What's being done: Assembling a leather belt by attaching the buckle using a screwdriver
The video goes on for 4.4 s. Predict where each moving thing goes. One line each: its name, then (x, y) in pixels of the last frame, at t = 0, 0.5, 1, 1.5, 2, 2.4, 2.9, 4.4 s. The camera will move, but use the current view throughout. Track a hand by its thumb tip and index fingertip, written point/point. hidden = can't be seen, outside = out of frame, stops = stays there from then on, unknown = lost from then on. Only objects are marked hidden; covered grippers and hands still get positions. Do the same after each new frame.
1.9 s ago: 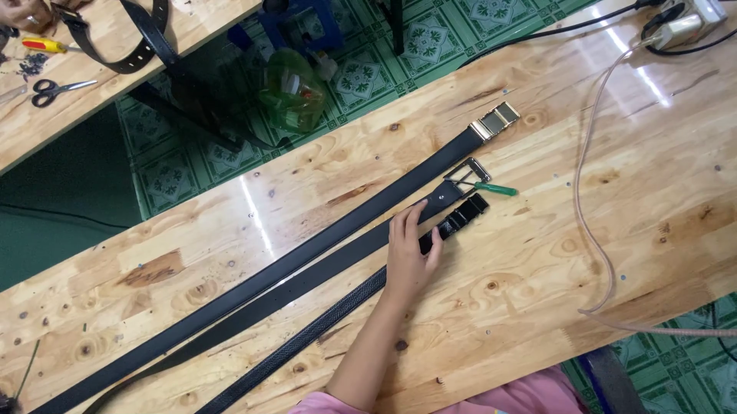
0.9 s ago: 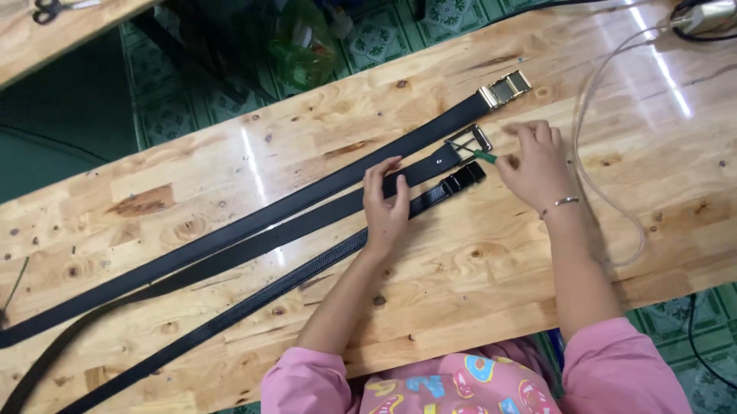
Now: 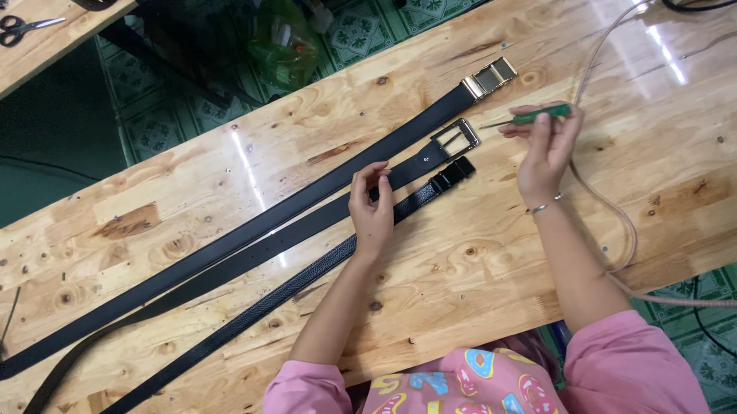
green-handled screwdriver: (530, 117) (508, 123) (511, 121) (515, 120) (513, 124) (514, 124) (477, 152) (456, 156)
black belt with pin buckle: (279, 241) (284, 242) (302, 234) (298, 235) (294, 236) (293, 238) (287, 239) (275, 241)
left hand: (382, 178)/(386, 164) (428, 179)/(427, 163) (461, 181)/(446, 151) (462, 178)/(442, 155) (463, 180)/(438, 155) (459, 187)/(438, 160) (425, 191)/(421, 178) (429, 200)/(421, 201)
right hand: (546, 115)/(548, 109) (516, 126)/(520, 114) (516, 127)/(516, 114) (519, 124)/(521, 109) (519, 127)/(523, 113) (519, 126)/(523, 114) (471, 151)/(476, 142) (450, 155)/(454, 149)

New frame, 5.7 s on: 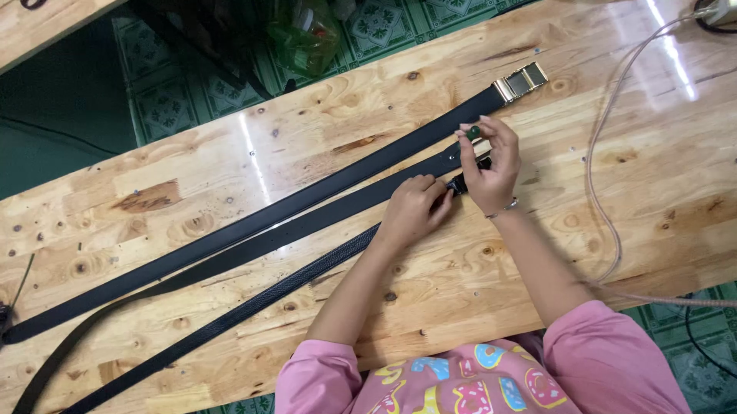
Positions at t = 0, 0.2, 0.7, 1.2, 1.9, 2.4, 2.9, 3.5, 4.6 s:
left hand: (453, 194)/(444, 195) (452, 194)/(444, 195) (451, 195)/(444, 195) (453, 196)/(442, 195) (410, 162)/(417, 174) (421, 163)/(423, 176) stops
right hand: (462, 135)/(475, 118) (459, 137)/(468, 124) (464, 132)/(478, 119) (467, 138)/(492, 124) (458, 140)/(481, 121) (462, 138)/(485, 120) (456, 142)/(496, 124) (477, 135)/(490, 116) (473, 140)/(488, 119)

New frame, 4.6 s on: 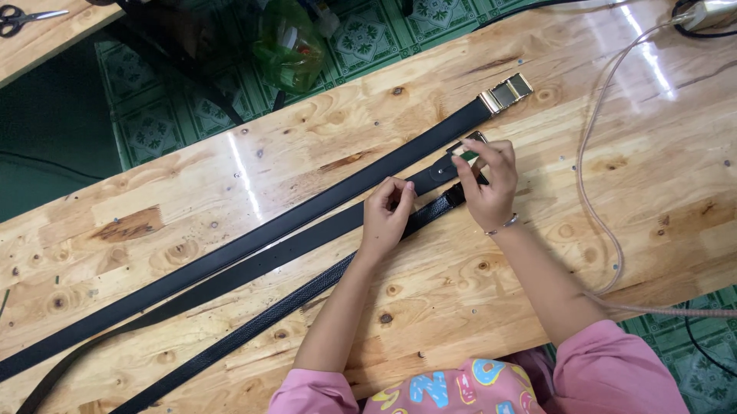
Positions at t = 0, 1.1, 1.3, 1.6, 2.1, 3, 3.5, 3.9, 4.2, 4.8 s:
left hand: (410, 183)/(415, 197) (412, 182)/(415, 196) (412, 182)/(415, 197) (413, 183)/(416, 196) (413, 184)/(415, 198) (411, 184)/(416, 196) (409, 182)/(415, 196) (415, 183)/(416, 173) (425, 191)/(431, 176) (426, 195)/(434, 176)
right hand: (461, 156)/(475, 135) (468, 156)/(464, 136) (465, 155)/(477, 141) (468, 148)/(475, 140) (468, 151)/(464, 125) (462, 157)/(455, 135) (468, 154)/(472, 129) (464, 162)/(466, 133) stops

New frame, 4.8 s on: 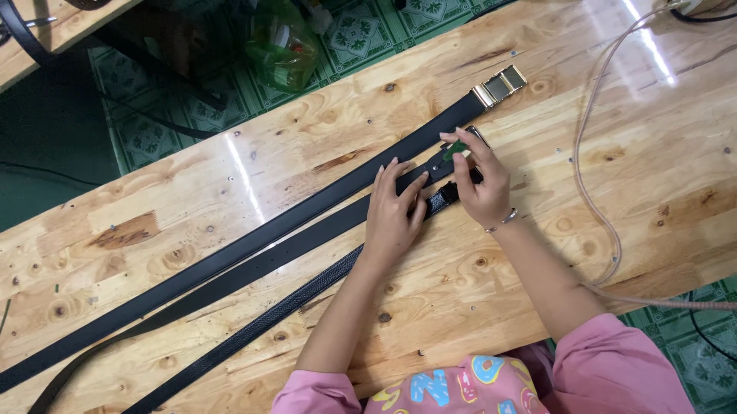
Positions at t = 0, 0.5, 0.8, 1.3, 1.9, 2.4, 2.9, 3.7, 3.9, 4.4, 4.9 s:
left hand: (418, 194)/(426, 174) (418, 194)/(427, 175) (419, 196)/(427, 175) (421, 197)/(427, 176) (422, 196)/(427, 175) (416, 187)/(396, 156) (414, 189)/(395, 161) (423, 187)/(409, 163) stops

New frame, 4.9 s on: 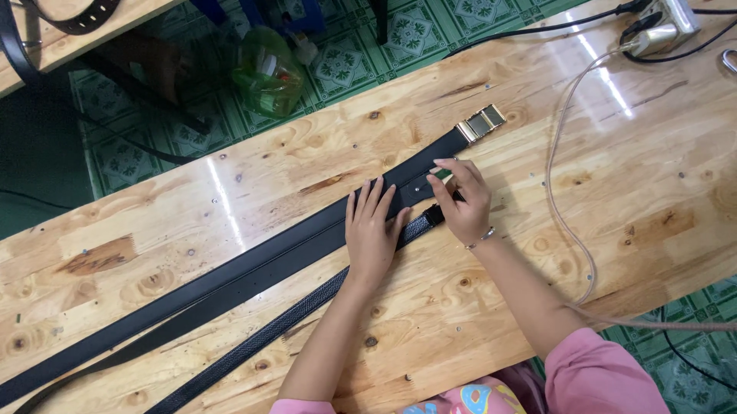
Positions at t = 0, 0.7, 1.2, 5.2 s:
black belt with pin buckle: (261, 276) (260, 277) (260, 276) (281, 267)
right hand: (434, 177)/(438, 162) (439, 177)/(436, 157) (439, 175)/(441, 155) (449, 178)/(450, 155)

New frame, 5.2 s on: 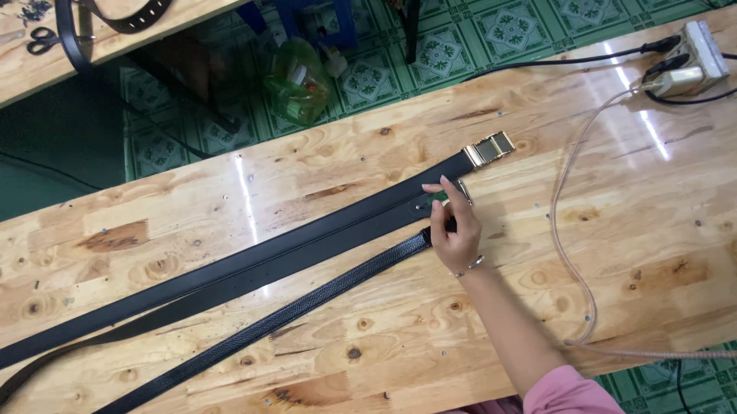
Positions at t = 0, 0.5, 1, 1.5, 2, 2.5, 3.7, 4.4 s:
green-handled screwdriver: (438, 198) (435, 198) (432, 207) (451, 195) (526, 157) (524, 165) (554, 329) (466, 347)
black belt with gold plate buckle: (259, 251) (259, 251) (259, 251) (259, 251) (259, 251) (260, 254) (224, 275) (199, 277)
black belt with pin buckle: (271, 268) (271, 268) (271, 268) (265, 275) (266, 270) (246, 281) stops
right hand: (440, 202)/(442, 180) (432, 202)/(436, 183) (418, 201)/(424, 193) (437, 190)/(455, 182) (539, 160)/(548, 154) (552, 166)/(557, 157) (637, 380)/(665, 345) (509, 408)/(514, 379)

